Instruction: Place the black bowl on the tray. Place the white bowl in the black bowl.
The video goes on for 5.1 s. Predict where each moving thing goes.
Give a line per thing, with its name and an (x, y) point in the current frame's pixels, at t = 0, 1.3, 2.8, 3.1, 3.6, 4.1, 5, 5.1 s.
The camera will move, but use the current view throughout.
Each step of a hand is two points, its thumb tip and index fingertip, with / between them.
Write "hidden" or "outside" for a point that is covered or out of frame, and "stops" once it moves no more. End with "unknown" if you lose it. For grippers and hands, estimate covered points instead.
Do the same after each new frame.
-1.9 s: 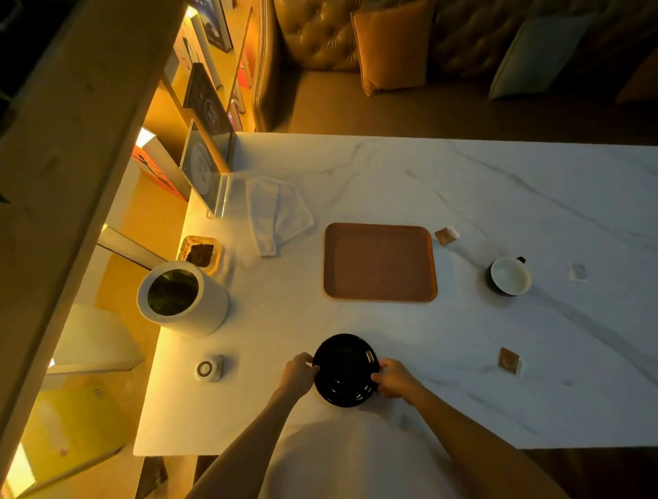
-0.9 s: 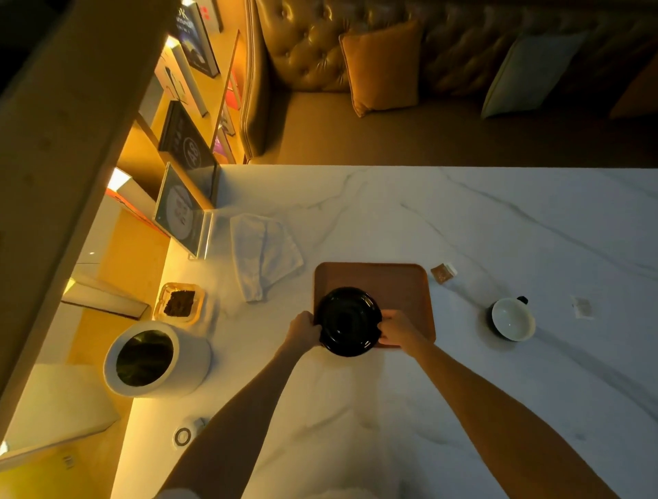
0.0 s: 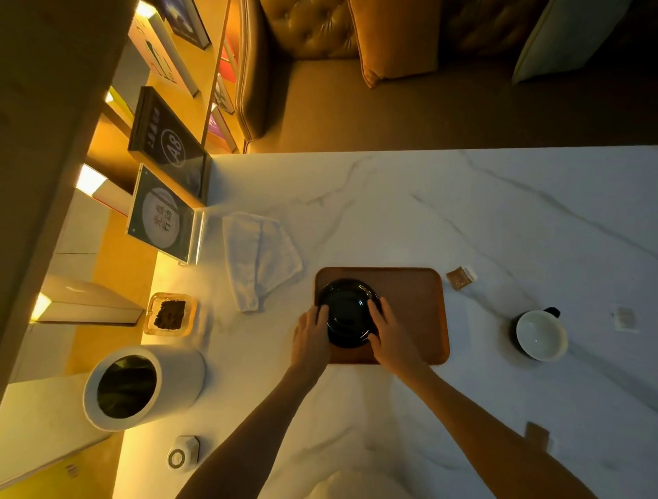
white cup with black handle: (540, 335) (540, 335) (540, 335) (542, 335) (538, 345) (484, 374) (343, 368) (346, 354)
left hand: (329, 333)/(325, 305) (309, 386)/(306, 353) (520, 349)/(495, 340) (538, 336)/(517, 324) (538, 353)/(518, 335) (484, 395)/(468, 362) (336, 390)/(329, 360) (335, 375)/(331, 345)
right hand: (368, 334)/(370, 300) (401, 390)/(405, 359) (600, 368)/(586, 365) (570, 347)/(556, 333) (569, 353)/(556, 337) (518, 374)/(501, 355) (361, 377)/(357, 349) (363, 363)/(361, 336)

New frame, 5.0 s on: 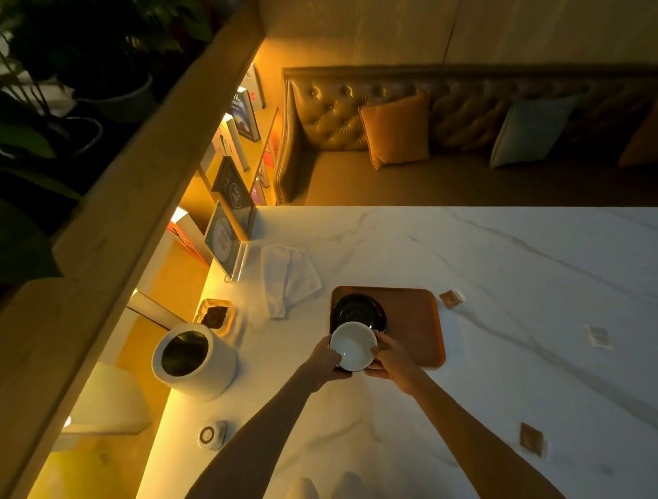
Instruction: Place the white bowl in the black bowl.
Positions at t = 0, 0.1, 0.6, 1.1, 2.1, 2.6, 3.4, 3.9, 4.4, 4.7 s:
white cup with black handle: (354, 346) (356, 338) (358, 319) (359, 320) (358, 315) stops
left hand: (348, 357)/(343, 339) (347, 348)/(344, 331) (351, 326)/(346, 311) (353, 325)/(342, 310) (357, 332)/(344, 295) (358, 336)/(346, 298) (356, 336)/(344, 297) (340, 349)/(328, 312) (342, 407)/(329, 370) (345, 419)/(332, 381)
right hand: (367, 350)/(365, 333) (369, 342)/(368, 326) (369, 319)/(370, 307) (372, 316)/(376, 307) (360, 330)/(373, 294) (360, 332)/(372, 295) (360, 333)/(372, 296) (380, 342)/(389, 319) (419, 419)/(428, 397) (437, 440)/(447, 417)

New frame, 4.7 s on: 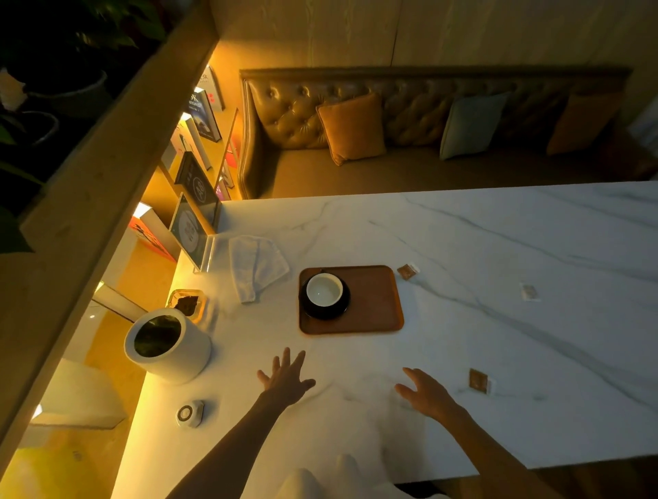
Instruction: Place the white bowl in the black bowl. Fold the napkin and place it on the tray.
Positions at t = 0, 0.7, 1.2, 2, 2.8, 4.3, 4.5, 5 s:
white cloth napkin: (255, 265) (255, 265) (254, 264) (261, 263) (234, 242) (295, 237) stops
left hand: (316, 378)/(303, 349) (245, 353)/(233, 345) (240, 294)/(235, 298) (249, 288)/(245, 283) (171, 180)/(180, 186) (267, 188)/(270, 177) (265, 192)/(267, 178) (264, 176)/(272, 162)
right hand: (396, 384)/(406, 367) (307, 330)/(310, 320) (267, 267)/(269, 264) (243, 280)/(243, 277) (253, 216)/(257, 221) (270, 180)/(277, 175) (267, 186)/(274, 179) (266, 168)/(275, 164)

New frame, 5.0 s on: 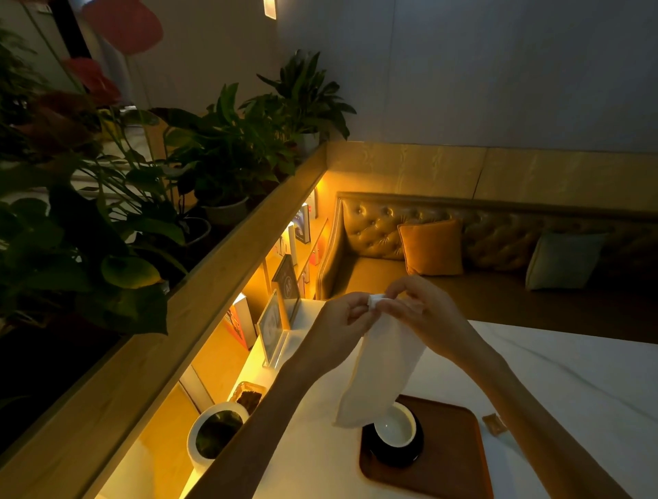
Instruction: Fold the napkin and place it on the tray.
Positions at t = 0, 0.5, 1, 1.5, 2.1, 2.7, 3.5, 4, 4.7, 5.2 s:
white cloth napkin: (381, 362) (381, 341) (383, 336) (384, 345) (395, 317) (400, 323) (379, 355) (373, 339) (373, 390) (377, 396)
left hand: (376, 307)/(385, 296) (364, 300)/(368, 290) (367, 341)/(366, 332) (368, 354)/(356, 356) (345, 355)/(343, 353) (321, 303)/(315, 300) (370, 333)/(366, 333) (368, 348)/(380, 339) (350, 363)/(358, 364) (352, 385)/(349, 373)
right hand: (380, 303)/(387, 299) (405, 298)/(408, 277) (370, 287)/(366, 279) (364, 288)/(357, 281) (418, 249)/(417, 238) (474, 278)/(479, 273) (391, 334)/(393, 332) (375, 341)/(382, 328) (398, 376)/(393, 360) (406, 399)/(400, 360)

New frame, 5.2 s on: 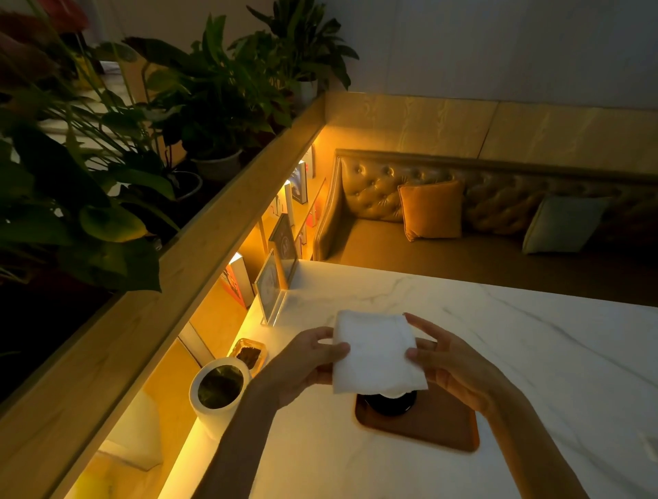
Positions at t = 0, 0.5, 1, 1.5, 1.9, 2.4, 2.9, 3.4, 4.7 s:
white cloth napkin: (377, 353) (388, 342) (388, 344) (405, 354) (380, 352) (402, 338) (407, 345) (433, 395) (454, 420)
left hand: (352, 343)/(349, 331) (364, 341)/(357, 322) (356, 333)/(357, 319) (382, 327)/(396, 329) (362, 333)/(370, 334) (365, 333)/(376, 313) (369, 354)/(388, 330) (407, 366)/(414, 361) (432, 398)/(429, 401)
right hand: (407, 356)/(401, 319) (414, 343)/(414, 303) (419, 349)/(407, 323) (402, 296)/(384, 293) (404, 348)/(390, 339) (439, 337)/(425, 321) (452, 356)/(439, 333) (468, 387)/(456, 375) (477, 416)/(471, 413)

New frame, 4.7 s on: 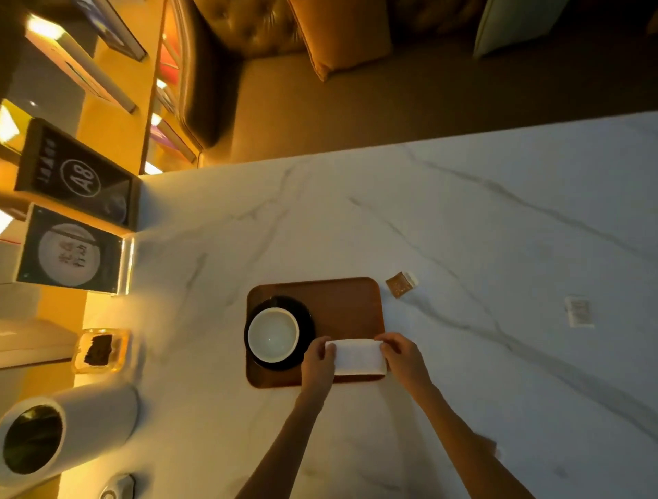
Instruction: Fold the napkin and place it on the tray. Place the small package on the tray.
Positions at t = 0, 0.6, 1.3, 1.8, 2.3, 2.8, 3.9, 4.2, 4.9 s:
small brown and white packet: (401, 284) (401, 284) (401, 284) (401, 284) (401, 284) (404, 284) (447, 329) (425, 329) (464, 392)
small brown and white packet: (579, 311) (579, 311) (579, 311) (579, 311) (579, 311) (579, 311) (567, 299) (550, 311) (504, 374)
left hand: (329, 342)/(330, 339) (341, 376)/(332, 342) (347, 396)/(336, 350) (361, 416)/(358, 387) (429, 414)/(425, 407) (393, 288)/(393, 288) (467, 334)/(468, 328) (447, 336)/(445, 330) (483, 371)/(511, 400)
right hand: (383, 347)/(377, 341) (370, 364)/(375, 342) (366, 400)/(373, 360) (452, 432)/(452, 409) (550, 455)/(543, 438) (448, 305)/(447, 313) (574, 303)/(576, 298) (568, 322)/(574, 318) (530, 388)/(516, 378)

